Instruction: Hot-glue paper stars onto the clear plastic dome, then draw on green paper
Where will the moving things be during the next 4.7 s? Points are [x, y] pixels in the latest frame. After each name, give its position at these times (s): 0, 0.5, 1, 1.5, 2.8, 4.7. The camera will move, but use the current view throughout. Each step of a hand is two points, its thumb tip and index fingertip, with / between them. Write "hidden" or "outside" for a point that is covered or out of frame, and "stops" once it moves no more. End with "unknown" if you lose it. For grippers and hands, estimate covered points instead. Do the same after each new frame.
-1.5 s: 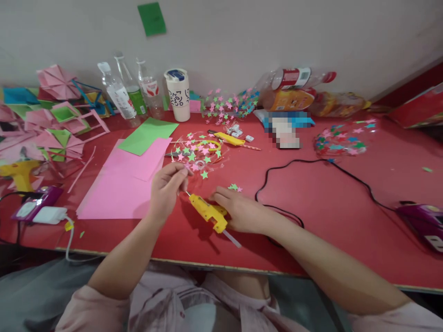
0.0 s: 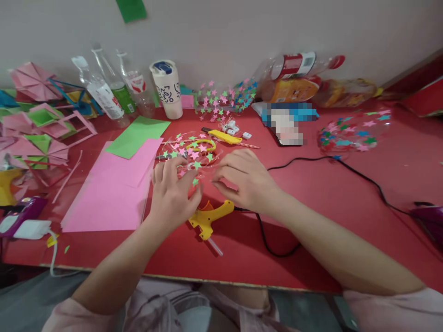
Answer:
left hand: [198, 180]/[198, 172] [199, 182]/[201, 175] [200, 183]/[202, 178] [200, 183]/[202, 180] [198, 179]/[201, 178] [154, 150]/[159, 144]
right hand: [214, 178]/[216, 183] [209, 179]/[210, 183] [209, 180]/[208, 183] [208, 176]/[209, 179] [207, 175]/[206, 178] [225, 149]/[216, 141]

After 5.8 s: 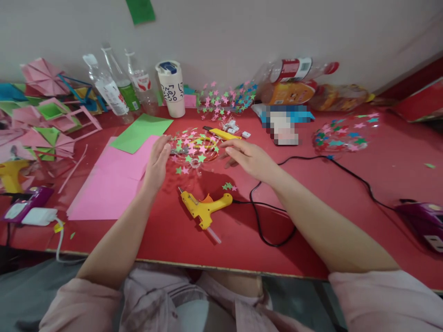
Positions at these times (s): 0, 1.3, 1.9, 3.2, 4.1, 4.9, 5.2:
yellow hot glue gun: [204, 208] [204, 208] [204, 208] [232, 199] [226, 217] [238, 205] [248, 199]
green paper star: hidden [225, 182] [214, 197] hidden hidden hidden [193, 176]
right hand: [226, 149]/[219, 149] [228, 178]/[229, 181] [219, 194]/[218, 199] [223, 197]/[219, 187] [223, 204]/[218, 202] [225, 196]/[223, 196] [225, 202]/[226, 194]

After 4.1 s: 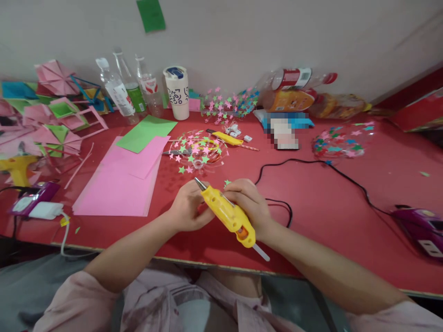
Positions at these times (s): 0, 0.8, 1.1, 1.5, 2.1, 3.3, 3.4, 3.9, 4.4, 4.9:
yellow hot glue gun: [229, 215] [240, 204] [251, 198] [238, 203] [236, 202] [209, 215] stops
green paper star: hidden hidden [199, 175] [198, 172] [198, 172] [185, 165] [196, 173] [203, 180] stops
left hand: [215, 202]/[213, 206] [218, 198]/[220, 205] [195, 180]/[198, 189] [192, 175]/[194, 183] [192, 175]/[193, 184] [180, 170]/[184, 178] [189, 176]/[193, 183] [200, 181]/[199, 189] [201, 180]/[200, 189] [199, 177]/[201, 172]
right hand: [226, 203]/[221, 200] [227, 195]/[226, 195] [228, 201]/[230, 193] [221, 206]/[228, 204] [220, 205]/[231, 207] [215, 211]/[212, 205] [214, 210]/[211, 207] [217, 190]/[212, 190] [209, 180]/[208, 183] [208, 175]/[211, 178]

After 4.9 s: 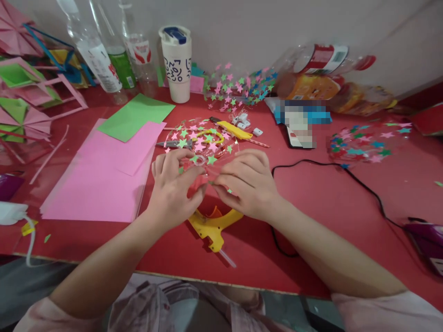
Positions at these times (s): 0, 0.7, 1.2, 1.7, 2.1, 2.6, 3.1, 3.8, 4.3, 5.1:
green paper star: [206, 186] [205, 184] [206, 182] [206, 181] [207, 180] [206, 178] [203, 172] [204, 176] [191, 171] [188, 175]
left hand: [201, 180]/[203, 173] [198, 181]/[204, 177] [200, 181]/[204, 181] [200, 182]/[203, 181] [201, 181]/[202, 181] [199, 177]/[202, 179] [198, 175]/[201, 168] [197, 173]/[194, 151] [193, 172]/[198, 141] [193, 174]/[196, 147]
right hand: [214, 181]/[217, 185] [211, 181]/[213, 185] [212, 179]/[213, 182] [210, 178]/[211, 180] [211, 178]/[211, 180] [212, 178]/[210, 180] [216, 176]/[213, 176] [246, 164]/[240, 163] [235, 184]/[223, 154] [237, 183]/[237, 182]

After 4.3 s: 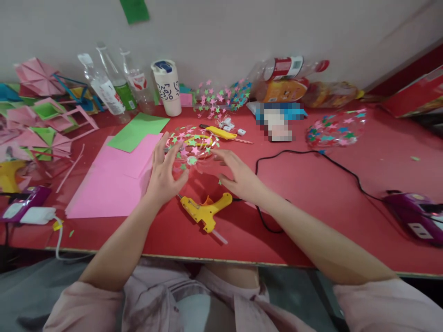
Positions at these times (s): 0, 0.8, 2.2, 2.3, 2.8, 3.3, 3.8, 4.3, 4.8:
yellow hot glue gun: [206, 211] [206, 211] [199, 213] [200, 214] [212, 204] [223, 192] stops
green paper star: [221, 182] [222, 178] [183, 169] [174, 162] [166, 151] [187, 158] stops
left hand: [186, 168]/[185, 142] [184, 168]/[183, 145] [181, 172]/[184, 181] [172, 164]/[176, 172] [165, 152]/[168, 159] [182, 165]/[186, 171] stops
right hand: [221, 174]/[207, 150] [227, 176]/[227, 176] [215, 207]/[202, 199] [214, 214]/[201, 203] [216, 200]/[207, 192] [214, 196]/[218, 189] [213, 196]/[224, 195] stops

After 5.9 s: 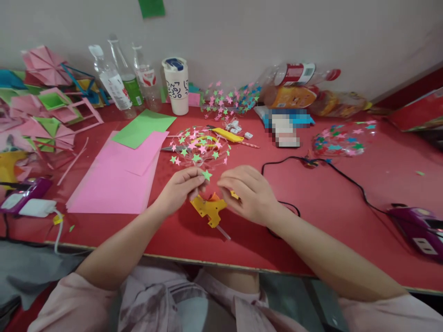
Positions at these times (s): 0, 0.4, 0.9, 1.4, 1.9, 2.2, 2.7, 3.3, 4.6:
green paper star: [207, 175] [213, 186] [216, 179] [219, 173] [218, 173] [216, 172] stops
left hand: [206, 178]/[205, 185] [212, 184]/[208, 194] [213, 173]/[215, 163] [214, 174]/[216, 170] [214, 173]/[217, 172] [212, 172]/[216, 171] [211, 172]/[216, 172] [212, 169]/[214, 172] [211, 173]/[214, 171]
right hand: [223, 188]/[214, 187] [222, 186]/[219, 190] [225, 173]/[225, 174] [223, 173]/[223, 174] [223, 169]/[222, 172] [222, 169]/[220, 172] stops

